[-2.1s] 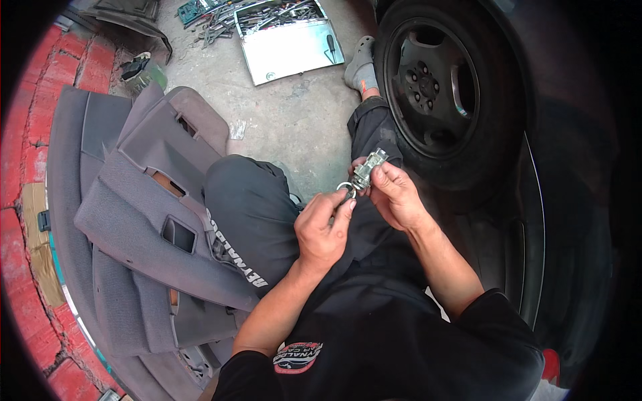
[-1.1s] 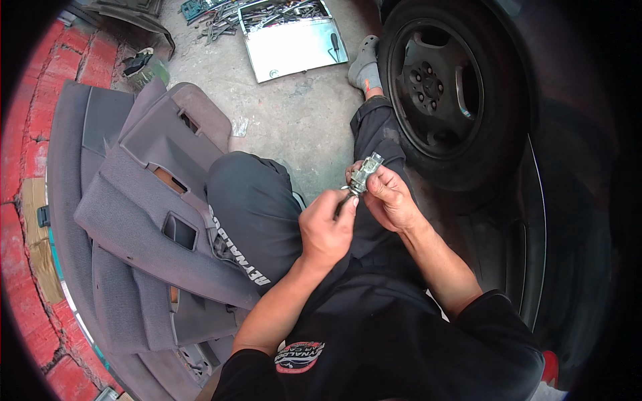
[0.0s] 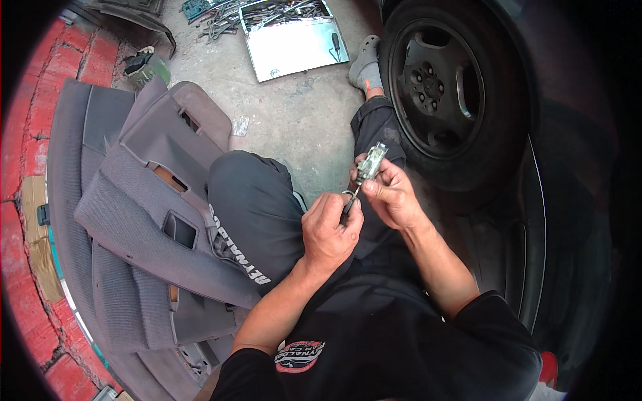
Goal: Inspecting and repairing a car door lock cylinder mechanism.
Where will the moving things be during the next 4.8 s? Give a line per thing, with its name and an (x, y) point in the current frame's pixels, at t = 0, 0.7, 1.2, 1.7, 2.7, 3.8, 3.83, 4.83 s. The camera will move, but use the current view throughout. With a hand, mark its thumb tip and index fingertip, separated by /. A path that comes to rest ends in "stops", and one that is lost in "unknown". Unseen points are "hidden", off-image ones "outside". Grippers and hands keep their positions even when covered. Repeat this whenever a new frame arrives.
black-headed car key with ring: (351, 200) hidden hidden hidden (343, 212) (337, 212) (337, 212) (344, 216)
silver lock cylinder core: (365, 172) (370, 164) (364, 168) (364, 171) (346, 173) (340, 171) (340, 171) (344, 184)
left hand: (353, 202)/(348, 201) (372, 185)/(351, 163) (364, 180)/(355, 169) (358, 186)/(350, 175) (337, 183)/(337, 170) (328, 178)/(329, 174) (329, 178)/(329, 174) (333, 190)/(339, 175)
right hand: (362, 188)/(356, 162) (376, 167)/(364, 148) (380, 144)/(362, 152) (392, 137)/(367, 147) (396, 137)/(362, 160) (389, 140)/(376, 152) (390, 140)/(376, 152) (385, 146)/(364, 158)

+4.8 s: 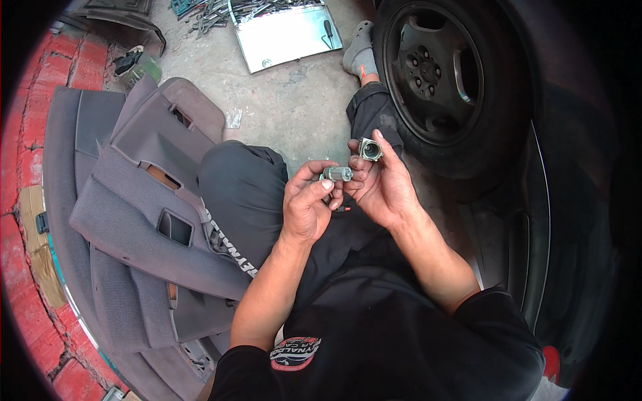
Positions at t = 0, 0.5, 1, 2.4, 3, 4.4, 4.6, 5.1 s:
black-headed car key with ring: (338, 208) (340, 209) (340, 209) (333, 167) (330, 168) (344, 183) (346, 185) (349, 188)
silver lock cylinder core: (337, 174) (338, 177) (337, 175) (355, 181) (355, 178) (364, 169) (366, 172) (366, 176)
grey metal lock housing: (370, 150) (372, 154) (369, 154) (381, 180) (379, 177) stops
left hand: (326, 181)/(332, 165) (326, 184)/(337, 165) (325, 181)/(337, 167) (340, 182)/(343, 169) (339, 183)/(340, 175) (346, 186)/(342, 181) (348, 188)/(344, 182) (352, 194)/(342, 183)
right hand: (380, 133)/(357, 146) (385, 135)/(362, 149) (384, 136)/(363, 152) (353, 189)/(355, 173) (352, 188)/(354, 171) (369, 172)/(365, 161) (372, 171)/(366, 163) (371, 176)/(365, 168)

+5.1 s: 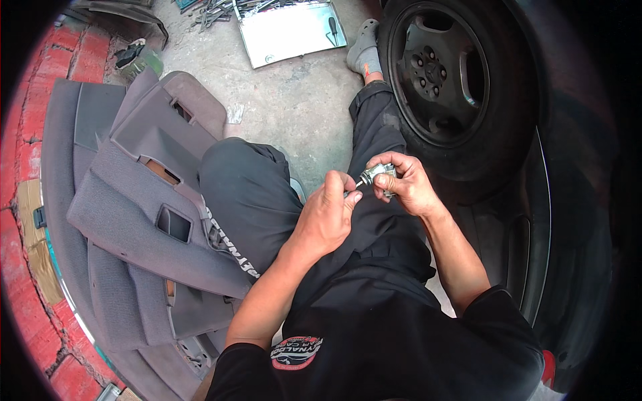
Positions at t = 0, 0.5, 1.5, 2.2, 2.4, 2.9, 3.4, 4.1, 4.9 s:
black-headed car key with ring: (352, 188) (353, 182) (344, 179) (350, 183) (352, 184) (348, 187) (349, 189) (350, 190) (337, 190)
silver lock cylinder core: (369, 176) (368, 172) (376, 165) (366, 174) (363, 176) (364, 177) (372, 168) (367, 172) (368, 173)
grey metal lock housing: (384, 174) (382, 171) (386, 178) (383, 182) (382, 180) (381, 176) (385, 176) (376, 183) (384, 188)
left hand: (355, 194)/(344, 184) (354, 185)/(345, 188) (343, 185)/(345, 175) (352, 189)/(352, 181) (350, 188)/(347, 183) (352, 193)/(341, 182) (358, 195)/(354, 183) (353, 195)/(347, 190) (337, 197)/(354, 177)
right hand: (374, 177)/(368, 169) (374, 170)/(366, 163) (390, 156)/(374, 156) (374, 169)/(368, 170) (370, 172)/(365, 169) (369, 178)/(363, 169) (388, 160)/(372, 157) (384, 164)/(365, 160) (379, 157)/(371, 174)

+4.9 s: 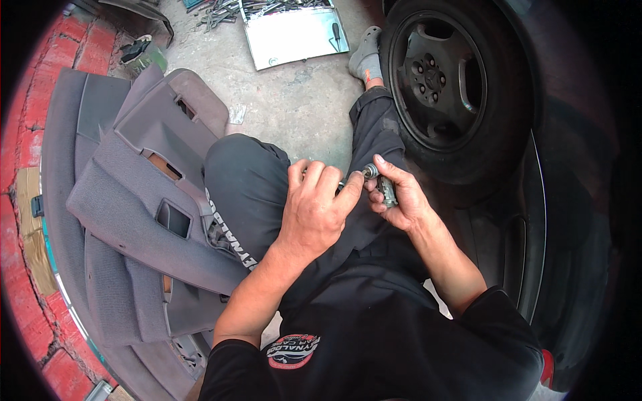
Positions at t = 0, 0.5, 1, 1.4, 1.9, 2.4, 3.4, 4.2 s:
black-headed car key with ring: (341, 185) (348, 185) (355, 186) (341, 189) (343, 193) (360, 185) (345, 196) (348, 201)
silver lock cylinder core: (370, 171) (371, 178) (369, 180) (368, 177) (368, 180) (371, 180) (375, 179) (372, 193)
left hand: (340, 193)/(358, 173) (348, 196)/(361, 178) (346, 194)/(354, 182) (346, 191)/(347, 182) (350, 200)/(350, 190) (346, 196)/(356, 181) (354, 201)/(350, 194) (346, 212)/(345, 203)
right hand: (381, 156)/(373, 172) (380, 159)/(376, 177) (374, 162)/(372, 186) (377, 159)/(372, 187) (375, 164)/(373, 188) (376, 163)/(377, 188) (386, 169)/(373, 176) (377, 204)/(370, 186)

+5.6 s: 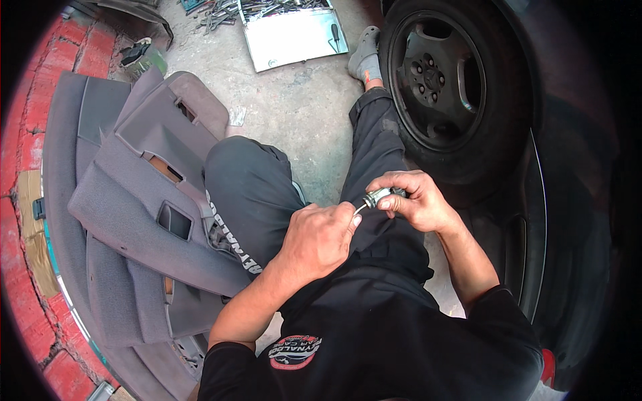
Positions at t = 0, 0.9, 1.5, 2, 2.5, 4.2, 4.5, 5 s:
black-headed car key with ring: (358, 210) (335, 186) (338, 194) (334, 196) (345, 195) (357, 195) (359, 192) (348, 192)
silver lock cylinder core: (373, 198) (372, 180) (366, 182) (359, 182) (370, 179) (374, 179) stops
grey metal lock housing: (391, 192) (387, 183) (385, 183) (382, 167) (386, 166) (387, 167) (383, 168) (373, 169)
left hand: (357, 216)/(348, 216) (341, 187)/(342, 180) (357, 193)/(349, 177) (353, 190)/(342, 181) (365, 188)/(354, 183) (375, 192)/(360, 186) (377, 192)/(363, 183) (359, 197)/(353, 182)
right hand: (378, 203)/(369, 191) (387, 182)/(370, 169) (367, 189)/(358, 175) (393, 155)/(378, 146) (397, 161)/(393, 148) (389, 169)/(387, 154) (387, 165)/(377, 150) (382, 165)/(374, 158)

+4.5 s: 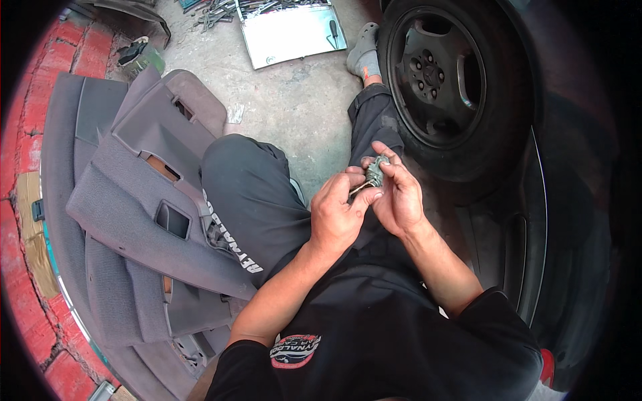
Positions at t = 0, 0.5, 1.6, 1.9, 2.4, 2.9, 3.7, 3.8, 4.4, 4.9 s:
black-headed car key with ring: (355, 190) (344, 190) (362, 185) (352, 186) (336, 188) (341, 188) (350, 189) (351, 190) (348, 187) hidden
silver lock cylinder core: (373, 177) (373, 176) (375, 173) (365, 176) (355, 169) (352, 171) (362, 177) (364, 177) (360, 177) (365, 181)
left hand: (374, 190)/(359, 181) (356, 195)/(349, 180) (358, 197)/(359, 172) (351, 197)/(355, 183) (341, 185)/(340, 173) (345, 180)/(343, 177) (354, 190)/(348, 176) (354, 190)/(349, 176) (358, 187)/(350, 177) (362, 189)/(354, 179)
right hand: (384, 163)/(374, 147) (379, 162)/(371, 155) (382, 162)/(382, 151) (383, 154)/(375, 152) (382, 149)/(378, 149) (380, 152)/(376, 149) (381, 153)/(377, 153) (380, 154)/(375, 154) (370, 158)/(366, 155) (371, 160)/(368, 165)

